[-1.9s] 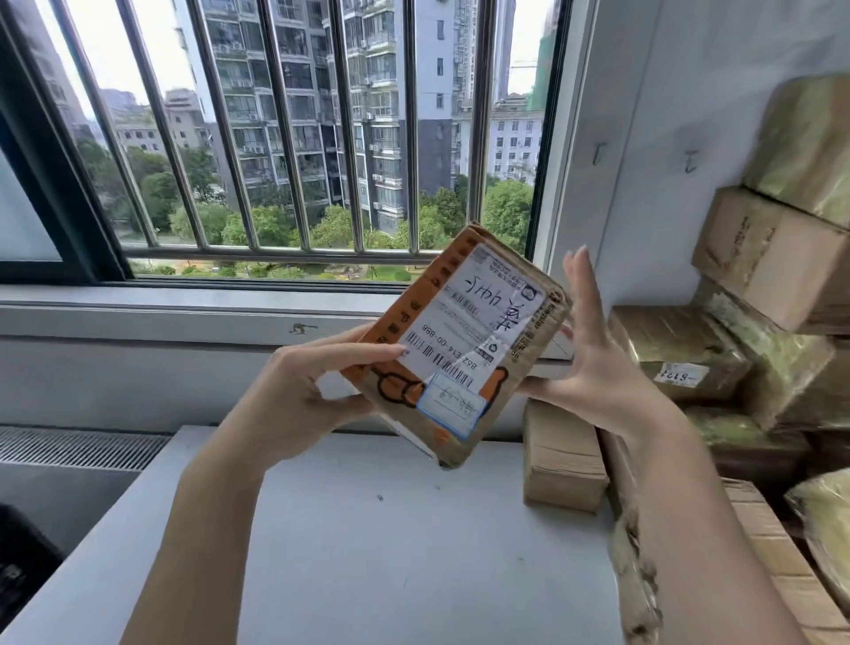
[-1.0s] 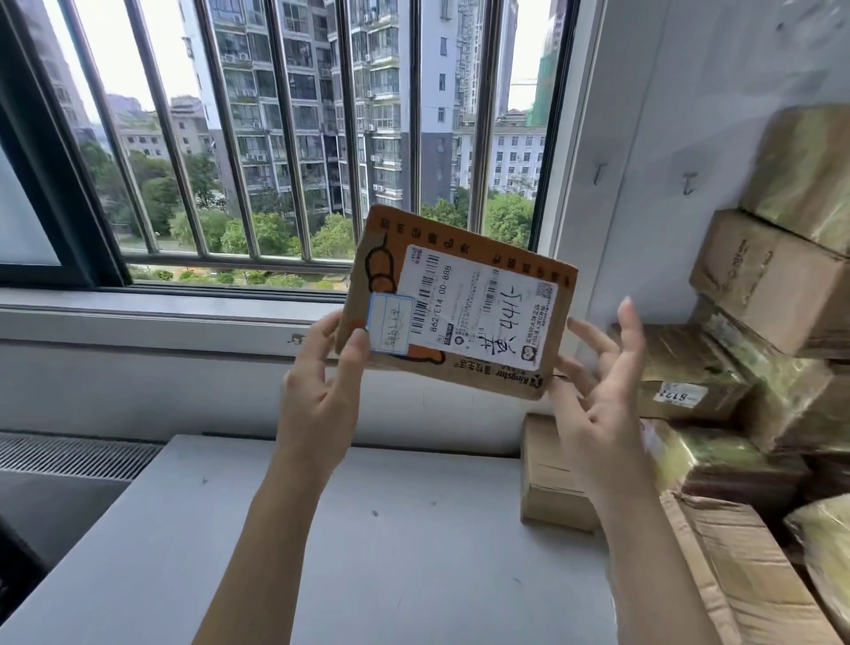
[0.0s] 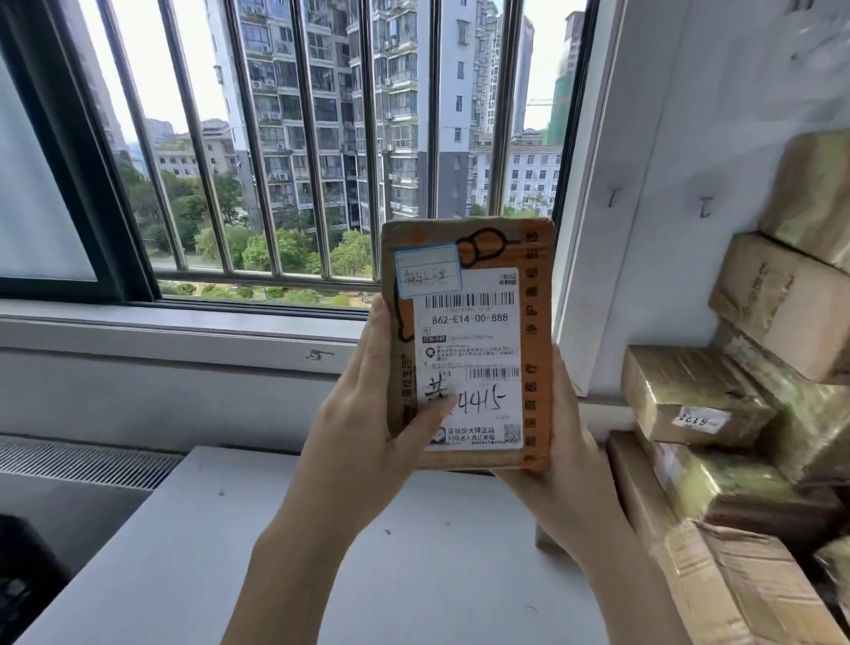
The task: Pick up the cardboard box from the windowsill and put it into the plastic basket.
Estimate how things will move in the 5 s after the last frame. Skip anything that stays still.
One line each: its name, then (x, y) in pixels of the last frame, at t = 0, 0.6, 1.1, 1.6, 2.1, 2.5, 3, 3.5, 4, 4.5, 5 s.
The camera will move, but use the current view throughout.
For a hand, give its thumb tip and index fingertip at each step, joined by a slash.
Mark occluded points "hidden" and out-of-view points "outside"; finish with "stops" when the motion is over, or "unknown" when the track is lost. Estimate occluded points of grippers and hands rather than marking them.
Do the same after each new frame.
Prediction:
orange-printed cardboard box: (467, 343) (177, 409) hidden outside outside outside outside outside outside outside outside
left hand: (453, 394)/(377, 288) (157, 480)/(80, 388) unknown
right hand: (477, 453)/(543, 341) (225, 499)/(268, 361) outside outside outside outside outside outside outside outside outside

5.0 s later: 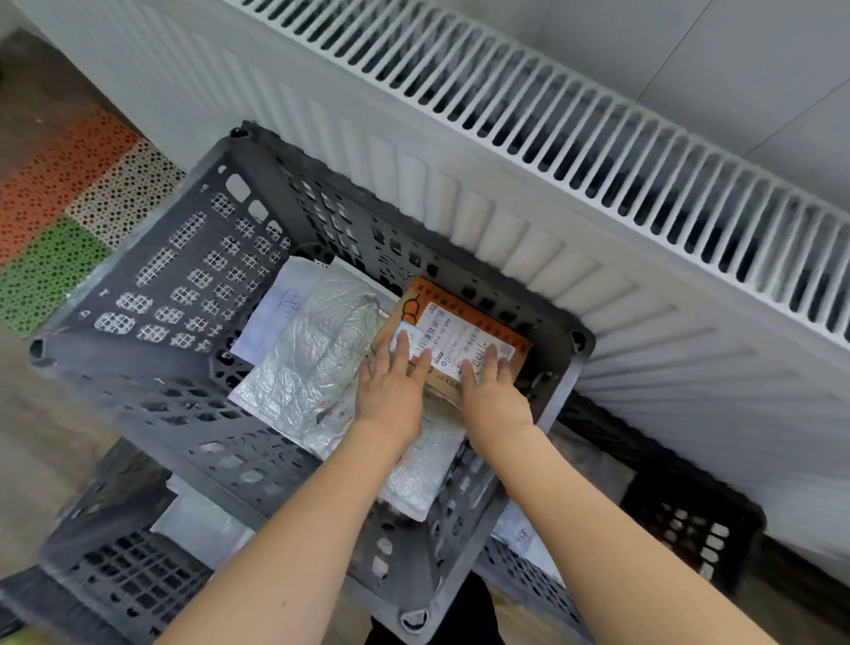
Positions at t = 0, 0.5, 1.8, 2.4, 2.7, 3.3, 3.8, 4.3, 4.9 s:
orange-printed cardboard box: (452, 342) (454, 351) (491, 372) stops
left hand: (408, 399)/(424, 340) (422, 437)/(452, 370) unknown
right hand: (477, 413)/(468, 345) (483, 424)/(478, 382) unknown

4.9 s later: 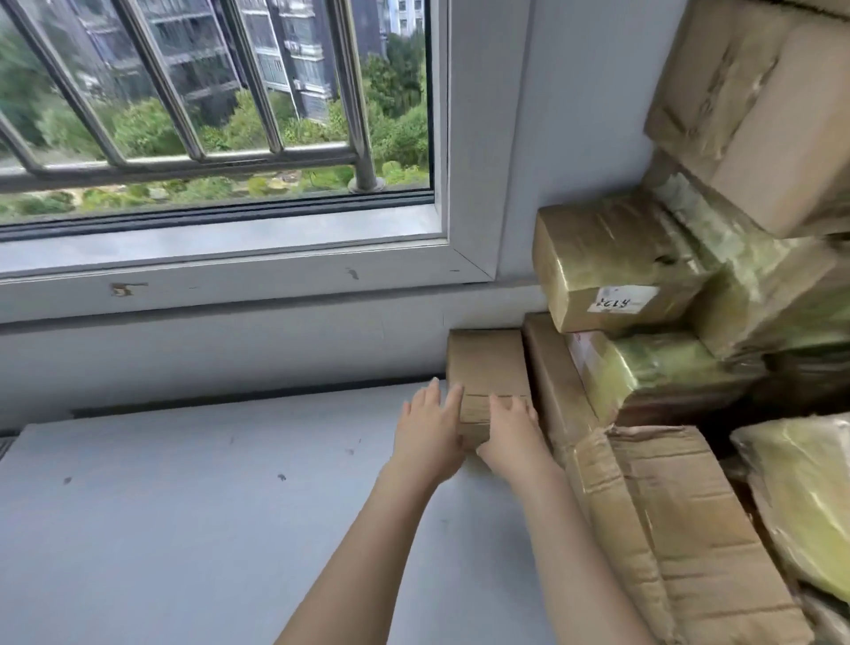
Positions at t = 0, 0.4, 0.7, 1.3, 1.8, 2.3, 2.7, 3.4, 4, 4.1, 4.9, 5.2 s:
small plain brown cardboard box: (487, 379) (487, 380) (462, 416) (326, 426) (34, 408) outside outside outside outside outside outside outside
left hand: (464, 430)/(457, 375) (474, 439)/(465, 391) (443, 441)/(426, 431) (285, 489)/(281, 430) outside outside outside outside outside outside unknown
right hand: (482, 439)/(494, 389) (502, 427)/(503, 392) (471, 436)/(504, 411) (340, 461)/(363, 435) (14, 531)/(53, 412) outside outside (46, 509)/outside (51, 467)/outside (41, 483)/outside unknown

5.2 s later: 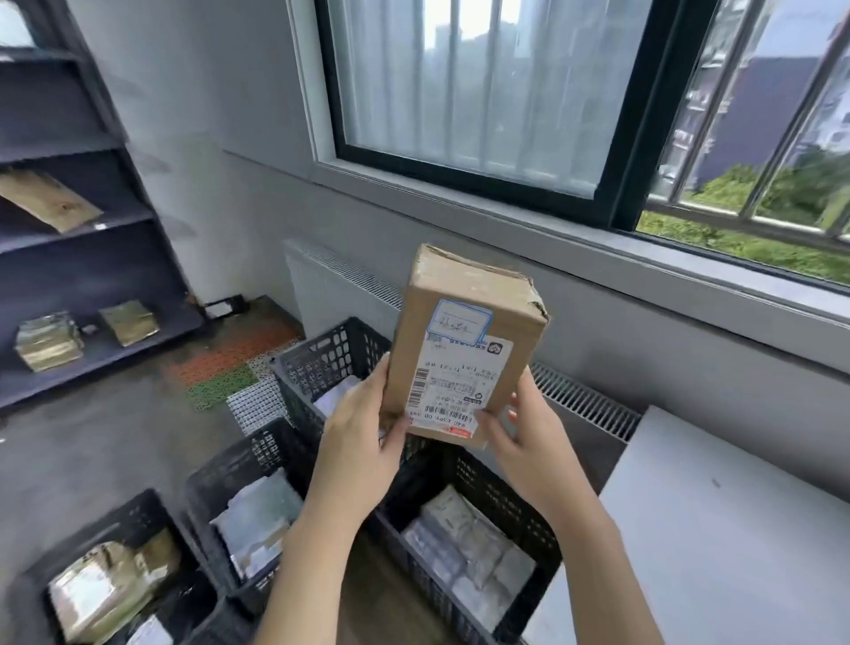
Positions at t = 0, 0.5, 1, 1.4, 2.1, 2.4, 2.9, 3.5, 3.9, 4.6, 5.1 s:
small plain brown cardboard box: (462, 348) (456, 380) (449, 465) (430, 510) (421, 532) (422, 533) (421, 531) (421, 523) stops
left hand: (409, 413)/(398, 347) (426, 395)/(424, 368) (424, 471)/(429, 456) (409, 512)/(411, 484) (406, 516)/(413, 504) (410, 520)/(426, 498) (408, 527)/(423, 507) (414, 519)/(420, 509) (418, 440)/(428, 422) (550, 470)/(568, 423) outside
right hand: (480, 412)/(489, 347) (459, 390)/(470, 361) (449, 470)/(465, 458) (429, 518)/(438, 515) (421, 539)/(453, 516) (422, 538)/(444, 507) (423, 546)/(436, 523) (438, 533)/(443, 511) (441, 458)/(453, 431) (582, 494)/(618, 453) outside

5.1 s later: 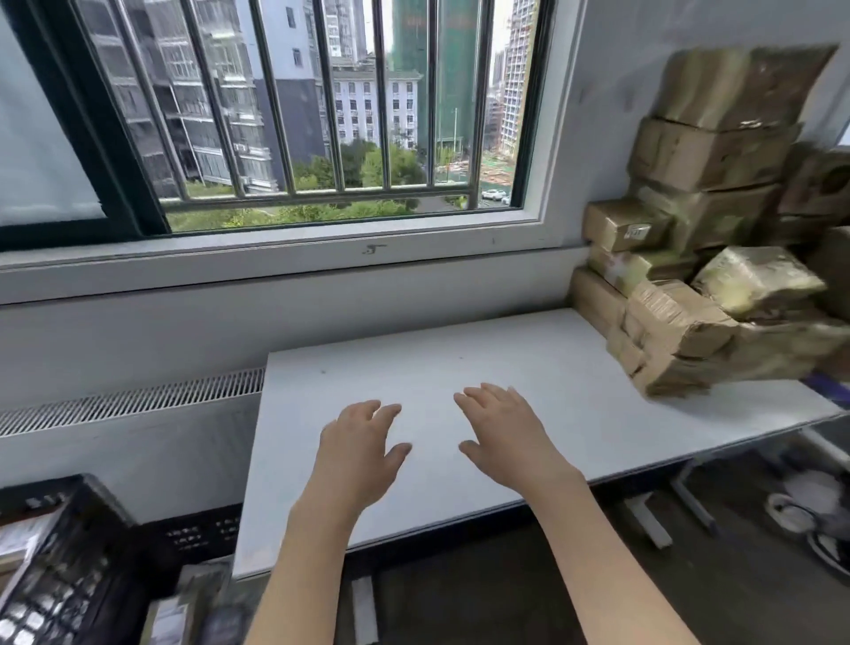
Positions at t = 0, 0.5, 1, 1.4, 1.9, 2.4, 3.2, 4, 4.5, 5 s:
large box wrapped in yellowish tape: (738, 88) (738, 88) (738, 88) (738, 88) (738, 88) (718, 101) (765, 25) (655, 165) (590, 195) (547, 247)
left hand: (409, 429)/(399, 388) (506, 337)/(494, 310) (565, 255)/(551, 234) (635, 220)/(619, 195) (712, 114)/(709, 58) (764, 87)/(731, 32) (806, 63)/outside (749, 191)/(736, 187) (658, 247)/(663, 233) (618, 220)/(603, 232)
right hand: (458, 430)/(452, 384) (536, 347)/(531, 315) (589, 263)/(581, 238) (646, 217)/(634, 191) (737, 97)/(737, 54) (792, 80)/(785, 21) (839, 53)/outside (722, 224)/(780, 145) (670, 229)/(657, 184) (632, 273)/(652, 207)

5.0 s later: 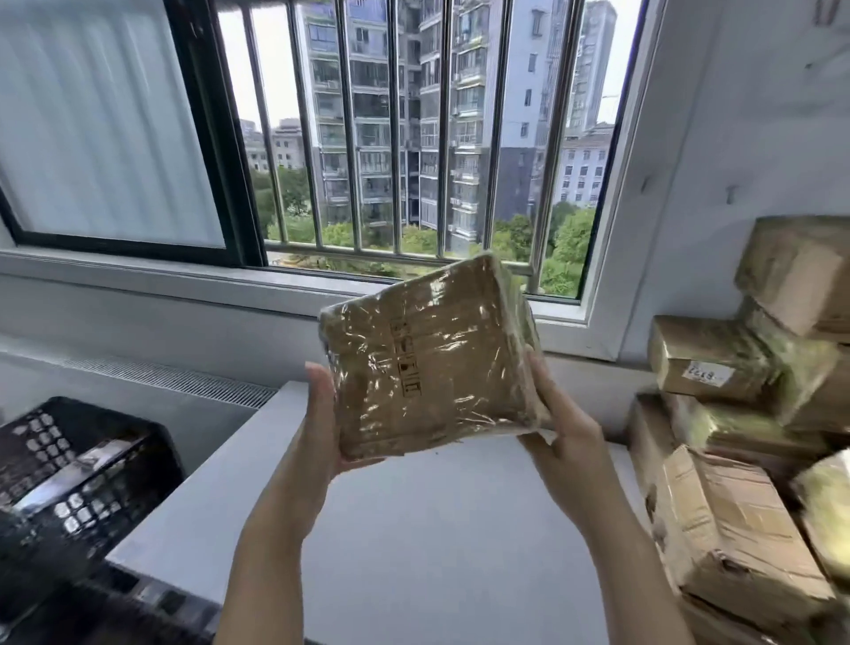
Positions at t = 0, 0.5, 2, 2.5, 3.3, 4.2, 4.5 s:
large box wrapped in yellowish tape: (432, 359) (463, 367) (408, 327) (446, 267) (460, 271) (484, 239) (393, 242)
left hand: (324, 353)/(399, 362) (437, 387)/(434, 384) (300, 327)/(302, 327) (331, 243)/(325, 227) (379, 256)/(372, 200) (435, 298)/(380, 225) (347, 311)/(280, 238)
right hand: (517, 428)/(520, 346) (507, 471)/(537, 330) (460, 321)/(540, 238) (490, 312)/(516, 244) (519, 280)/(544, 268) (504, 269)/(514, 276) (405, 270)/(419, 268)

